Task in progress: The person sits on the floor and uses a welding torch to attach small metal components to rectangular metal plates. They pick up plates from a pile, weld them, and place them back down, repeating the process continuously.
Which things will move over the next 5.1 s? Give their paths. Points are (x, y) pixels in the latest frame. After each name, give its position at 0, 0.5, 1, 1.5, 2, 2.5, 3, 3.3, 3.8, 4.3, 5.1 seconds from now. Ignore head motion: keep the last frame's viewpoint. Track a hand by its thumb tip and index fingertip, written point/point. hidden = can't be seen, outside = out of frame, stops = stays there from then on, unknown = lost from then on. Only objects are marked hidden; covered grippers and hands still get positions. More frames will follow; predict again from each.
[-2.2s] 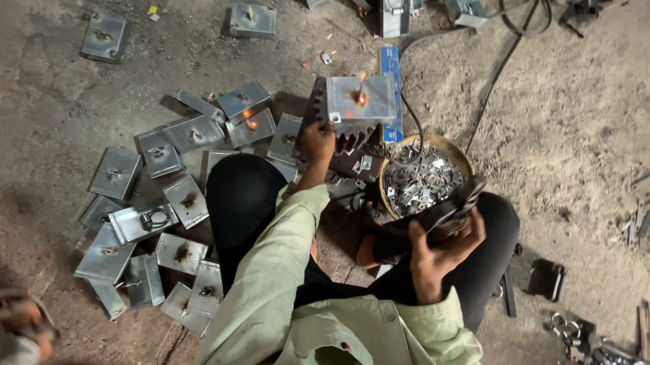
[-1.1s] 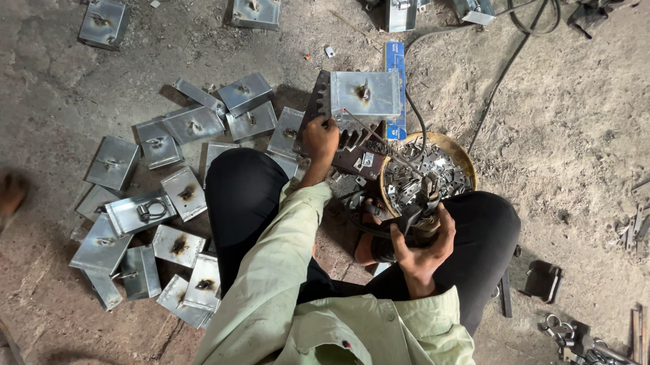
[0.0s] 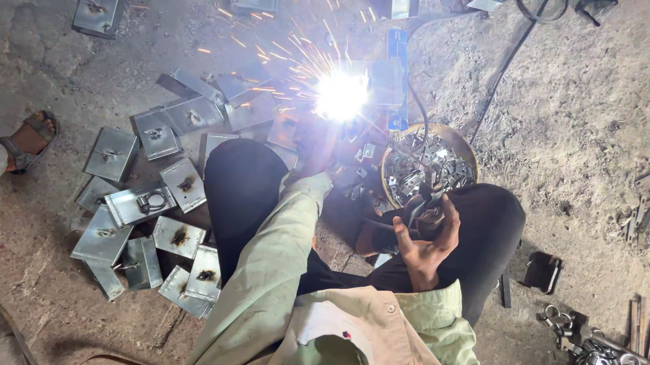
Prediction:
welding electrode holder with rod: (427, 208) (426, 205) (456, 201) (478, 204) (474, 204) (440, 201) (404, 193) (401, 195) (405, 189) (448, 184) (510, 180)
rectangular metal box plate: (368, 85) (368, 85) (368, 85) (361, 88) (339, 97) (323, 84) (326, 78) (328, 75) (325, 76) (323, 89) (347, 93)
left hand: (329, 109)/(326, 110) (327, 107)/(324, 114) (328, 109)/(325, 110) (325, 59)/(323, 60) (301, 113)/(302, 119) (315, 117)/(313, 113) (322, 110)/(323, 106) (320, 111)/(320, 108) (321, 111)/(323, 109) (314, 115)/(318, 113) (349, 128)/(340, 130)
right hand: (395, 216)/(401, 221) (397, 217)/(441, 198) (421, 209)/(479, 199) (440, 212)/(493, 207) (440, 214)/(491, 207) (409, 223)/(463, 202) (383, 217)/(422, 189) (383, 215)/(416, 184) (386, 207)/(424, 171) (411, 194)/(472, 174) (476, 187)/(528, 181)

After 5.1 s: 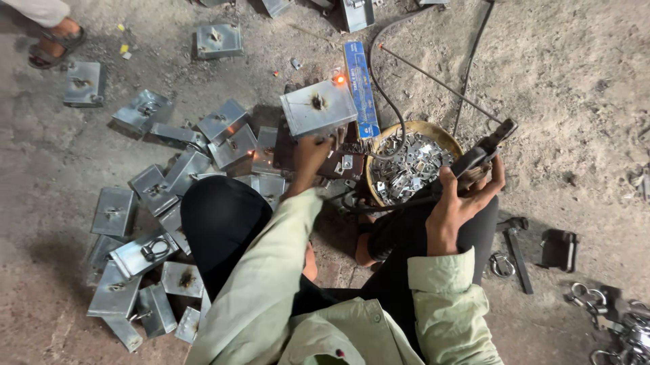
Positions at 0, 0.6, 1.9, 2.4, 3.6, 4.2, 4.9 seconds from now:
welding electrode holder with rod: (477, 157) (459, 159) (409, 190) (398, 190) (400, 198) (400, 189) (418, 181)
left hand: (330, 138)/(323, 142) (308, 146)/(308, 133) (316, 131)/(315, 133) (309, 130)/(311, 137) (306, 133)/(304, 134) (307, 130)/(305, 136) (305, 128)/(306, 135)
right hand: (445, 170)/(497, 155) (430, 173)/(472, 155) (385, 213)/(428, 187) (380, 214)/(419, 185) (378, 214)/(416, 183) (379, 211)/(416, 175) (439, 185)/(418, 174)

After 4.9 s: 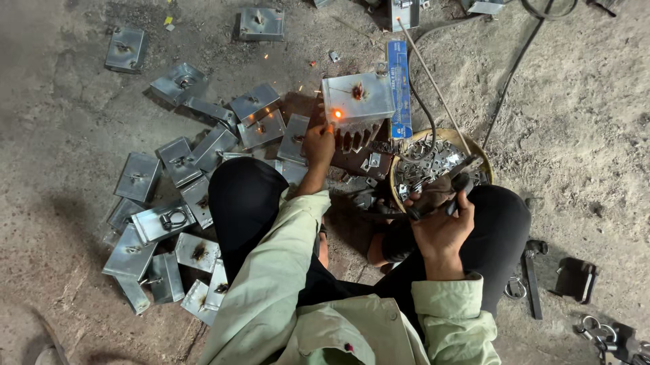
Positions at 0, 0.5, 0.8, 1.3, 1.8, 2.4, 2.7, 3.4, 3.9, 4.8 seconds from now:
welding electrode holder with rod: (443, 190) (443, 198) (446, 192) (464, 189) (434, 198) (421, 198) (421, 203) (420, 191) (451, 190) (564, 192)
rectangular metal box plate: (357, 97) (362, 102) (342, 116) (342, 96) (341, 100) (345, 101) (349, 102) (348, 99) (345, 102) (367, 117)
left hand: (331, 123)/(330, 131) (328, 82)/(316, 76) (312, 128)/(318, 127) (324, 107)/(329, 106) (329, 117)/(332, 113) (336, 120)/(336, 117) (334, 126)/(335, 116) (335, 117)/(336, 114) (336, 119)/(337, 117) (363, 133)/(362, 128)
right hand: (465, 196)/(443, 183) (451, 203)/(435, 189) (452, 199)/(438, 185) (434, 207)/(460, 184) (407, 222)/(441, 204) (398, 220)/(403, 218) (394, 219)/(392, 221) (399, 216)/(397, 217) (419, 207)/(469, 186) (525, 199)/(586, 198)

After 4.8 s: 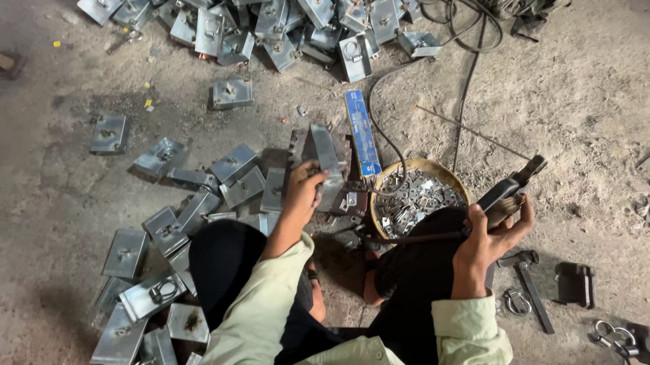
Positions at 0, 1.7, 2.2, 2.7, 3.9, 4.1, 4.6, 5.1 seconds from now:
welding electrode holder with rod: (505, 195) hidden hidden (488, 179) (498, 187) (500, 186) (504, 192) (493, 193)
rectangular metal box plate: hidden outside (202, 363) (197, 350) (325, 139) (317, 138) stops
small metal tab with hole: (351, 199) (351, 199) (351, 199) (351, 199) (351, 199) (350, 197) (347, 193) (347, 182)
left hand: (326, 171)/(325, 167) (227, 352)/(193, 355) (245, 362)/(205, 357) (216, 341)/(202, 348) (314, 158)/(302, 136) (348, 191)/(344, 184) (351, 197)/(341, 188) (344, 182)/(339, 176)

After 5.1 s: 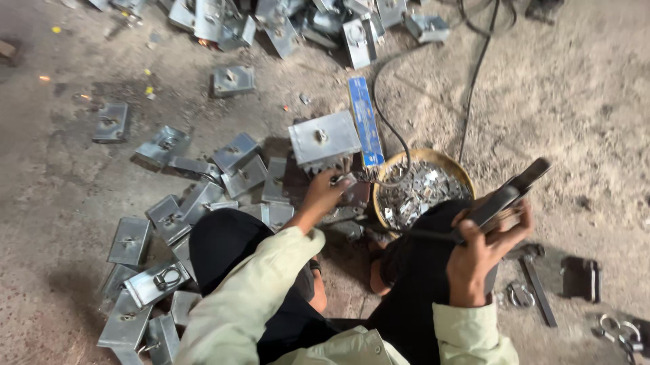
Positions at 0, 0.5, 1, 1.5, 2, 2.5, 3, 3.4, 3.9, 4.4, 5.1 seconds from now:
welding electrode holder with rod: (501, 203) (372, 211) (344, 219) (362, 213) (369, 218) (364, 223) (363, 222) (359, 225) (366, 218) (376, 209) (385, 213)
small metal tab with hole: (347, 180) (274, 168) (271, 177) (272, 160) (304, 161) (300, 160) (301, 158) (303, 160) hidden hidden hidden
left hand: (344, 181)/(339, 175) (273, 175)/(274, 172) (271, 173)/(271, 170) (277, 166)/(277, 163) (303, 163)/(305, 165) stops
right hand: (465, 219)/(518, 198) (352, 233)/(389, 203) (332, 229)/(334, 225) (334, 237)/(377, 208) (346, 243)/(389, 214) (346, 246)/(381, 214) (345, 244)/(374, 215) (340, 245)/(344, 238) (347, 241)/(382, 204) (359, 235)/(389, 198) (357, 237)/(401, 207)

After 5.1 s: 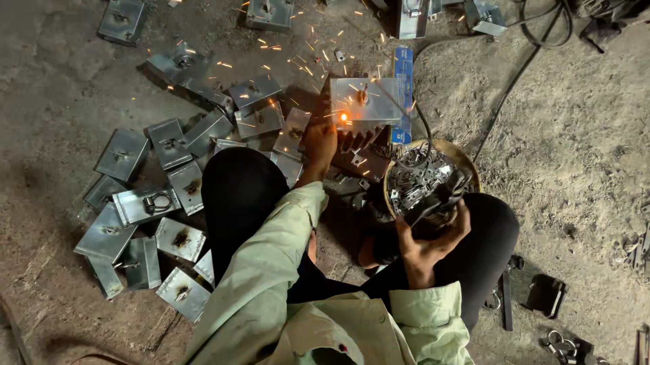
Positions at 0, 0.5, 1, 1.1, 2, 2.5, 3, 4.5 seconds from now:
welding electrode holder with rod: (439, 201) (457, 203) (469, 207) (472, 206) (416, 208) (403, 204) (407, 186) (498, 199)
rectangular metal box plate: (365, 101) (365, 101) (360, 111) (353, 111) (357, 97) (349, 93) (353, 90) (368, 105)
left hand: (332, 125)/(332, 132) (302, 103)/(305, 111) (308, 91)/(300, 105) (306, 111)/(307, 122) (330, 125)/(330, 114) (335, 127)/(335, 117) (335, 123)/(337, 118) (358, 135)/(350, 138)
right hand: (400, 217)/(458, 199) (418, 214)/(480, 201) (430, 217)/(490, 206) (434, 217)/(491, 206) (393, 223)/(395, 229) (385, 219)/(391, 212) (390, 209)/(429, 166) (458, 208)/(517, 199)

